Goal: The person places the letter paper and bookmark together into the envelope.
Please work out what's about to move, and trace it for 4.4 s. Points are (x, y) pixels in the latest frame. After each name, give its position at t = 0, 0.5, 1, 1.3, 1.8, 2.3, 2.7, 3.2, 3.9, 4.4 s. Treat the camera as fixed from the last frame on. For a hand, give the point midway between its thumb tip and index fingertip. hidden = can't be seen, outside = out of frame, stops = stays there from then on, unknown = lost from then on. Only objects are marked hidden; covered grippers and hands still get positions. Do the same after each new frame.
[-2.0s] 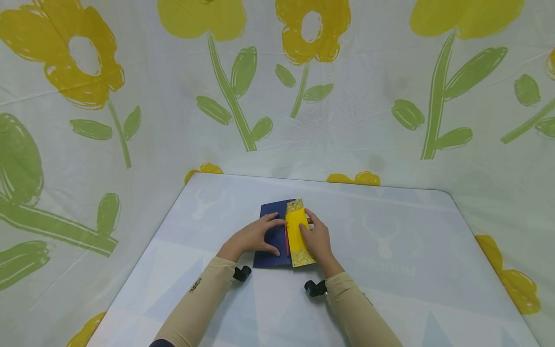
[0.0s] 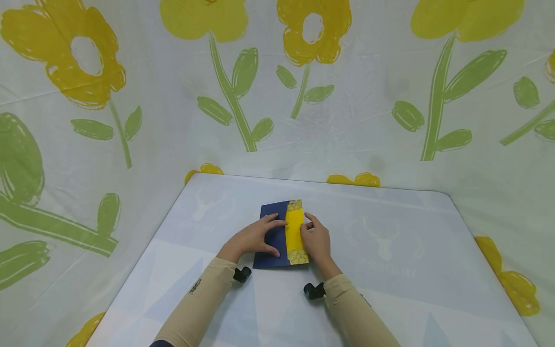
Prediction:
right hand: (302, 220) (298, 222) (294, 223) (295, 224) (292, 225) (289, 225) (290, 225) (288, 225) (287, 231) (287, 232)

